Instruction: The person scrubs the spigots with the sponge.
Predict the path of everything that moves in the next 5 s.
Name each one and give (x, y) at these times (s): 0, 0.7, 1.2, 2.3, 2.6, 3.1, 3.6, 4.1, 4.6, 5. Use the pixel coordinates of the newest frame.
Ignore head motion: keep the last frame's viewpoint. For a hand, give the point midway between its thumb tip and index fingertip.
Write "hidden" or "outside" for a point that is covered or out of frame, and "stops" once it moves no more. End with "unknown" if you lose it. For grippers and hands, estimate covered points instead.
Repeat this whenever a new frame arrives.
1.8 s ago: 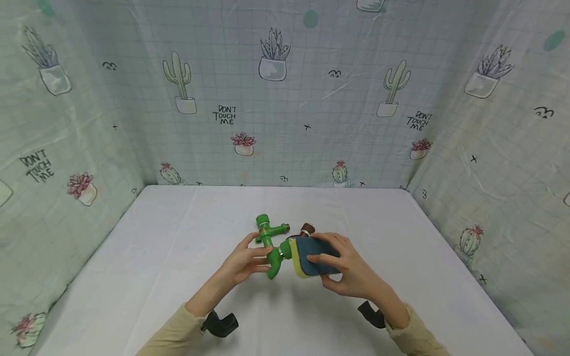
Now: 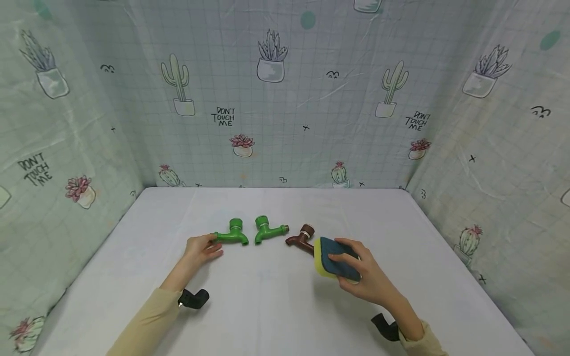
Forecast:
blue and yellow sponge: (337, 258) (336, 259) (334, 260) (332, 263) (331, 263) (328, 262) (319, 249) (315, 246) (310, 241) (307, 239)
green plastic spigot: (266, 232) (266, 232) (266, 232) (266, 232) (270, 233) (273, 227) (287, 236) (291, 244) (294, 250) (291, 249)
left hand: (213, 238) (201, 234) (250, 219) (267, 238) (267, 237) (274, 233) (284, 238) (290, 245) (292, 243) (287, 240)

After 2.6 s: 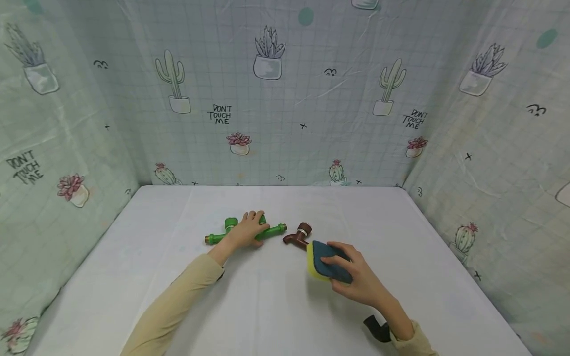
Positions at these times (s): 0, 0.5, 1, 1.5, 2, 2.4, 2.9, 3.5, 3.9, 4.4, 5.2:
blue and yellow sponge: (329, 262) (326, 261) (316, 247) (313, 245) (308, 240) (305, 238) (308, 254) (319, 236) (320, 237) (310, 242) (317, 241)
green plastic spigot: (267, 231) (271, 226) (285, 235) (288, 243) (292, 249) (289, 248) (283, 237) (283, 241) (285, 243) (292, 266) (287, 253)
left hand: (265, 236) (272, 231) (282, 237) (288, 244) (289, 242) (284, 239) (277, 232) (277, 233) (282, 239) (291, 253) (286, 240)
right hand: (324, 273) (321, 271) (312, 258) (307, 257) (302, 250) (298, 249) (301, 265) (312, 248) (314, 249) (305, 255) (311, 253)

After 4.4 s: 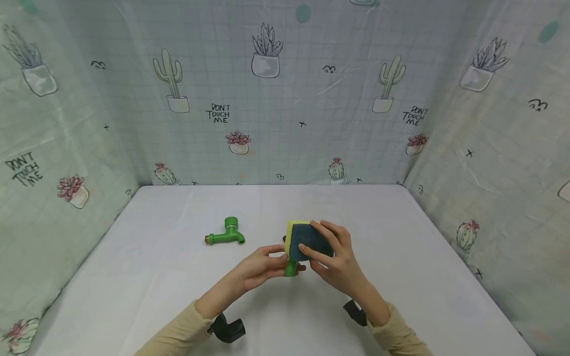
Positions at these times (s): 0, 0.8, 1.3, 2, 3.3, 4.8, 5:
blue and yellow sponge: (308, 241) (315, 240) (299, 254) (318, 243) (327, 237) (316, 247) (314, 250)
green plastic spigot: (290, 265) (284, 252) (282, 231) (281, 249) (280, 254) (283, 260) (281, 256)
left hand: (290, 252) (284, 239) (281, 232) (274, 233) (274, 238) (280, 249) (279, 244)
right hand: (303, 255) (309, 252) (294, 268) (311, 256) (322, 247) (316, 256) (311, 261)

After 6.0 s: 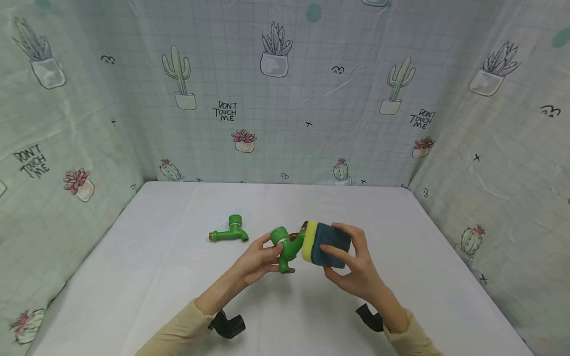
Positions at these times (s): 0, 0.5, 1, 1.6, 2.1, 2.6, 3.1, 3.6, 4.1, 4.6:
blue and yellow sponge: (326, 244) (304, 262) (315, 256) (318, 245) (314, 249) (312, 249) (318, 248) (314, 247) (310, 242) (315, 243)
green plastic spigot: (289, 249) (294, 236) (288, 248) (290, 253) (289, 263) (285, 259) stops
left hand: (283, 241) (284, 241) (281, 238) (289, 244) (287, 253) (280, 247) (287, 254) (284, 247) stops
right hand: (320, 258) (299, 277) (309, 270) (312, 257) (307, 261) (306, 262) (313, 263) (308, 262) (302, 256) (308, 258)

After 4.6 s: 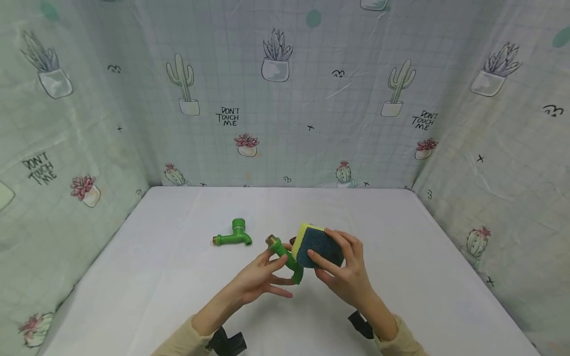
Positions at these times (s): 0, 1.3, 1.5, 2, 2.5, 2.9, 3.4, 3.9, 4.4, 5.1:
blue and yellow sponge: (317, 246) (322, 252) (321, 253) (315, 248) (319, 248) (328, 243) (315, 246) (322, 247) (326, 251) (312, 258)
green plastic spigot: (289, 258) (291, 258) (291, 259) (289, 260) (287, 249) (289, 253) (288, 263) (291, 265) (292, 267) (287, 275)
left hand: (288, 252) (286, 257) (288, 257) (288, 257) (280, 248) (283, 253) (288, 257) (292, 261) stops
right hand: (311, 261) (316, 267) (314, 268) (306, 263) (313, 260) (321, 253) (309, 257) (314, 258) (318, 264) (306, 272)

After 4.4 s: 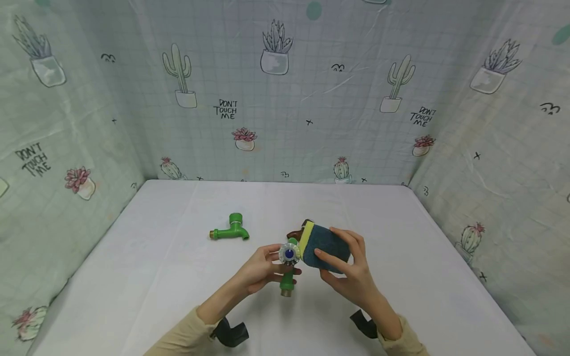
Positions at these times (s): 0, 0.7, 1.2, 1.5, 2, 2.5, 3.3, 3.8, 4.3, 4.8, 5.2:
blue and yellow sponge: (324, 247) (311, 254) (307, 253) (315, 257) (302, 256) (312, 257) (343, 262) (343, 261) (343, 262) (339, 262) (338, 262)
green plastic spigot: (289, 262) (285, 270) (282, 271) (282, 257) (277, 267) (279, 256) (257, 248) (226, 256) (232, 253) stops
left hand: (292, 258) (288, 259) (286, 256) (282, 256) (281, 256) (279, 251) (252, 244) (225, 247) (224, 248) (218, 250) (214, 253)
right hand: (316, 260) (304, 268) (301, 267) (309, 270) (295, 269) (305, 270) (336, 273) stops

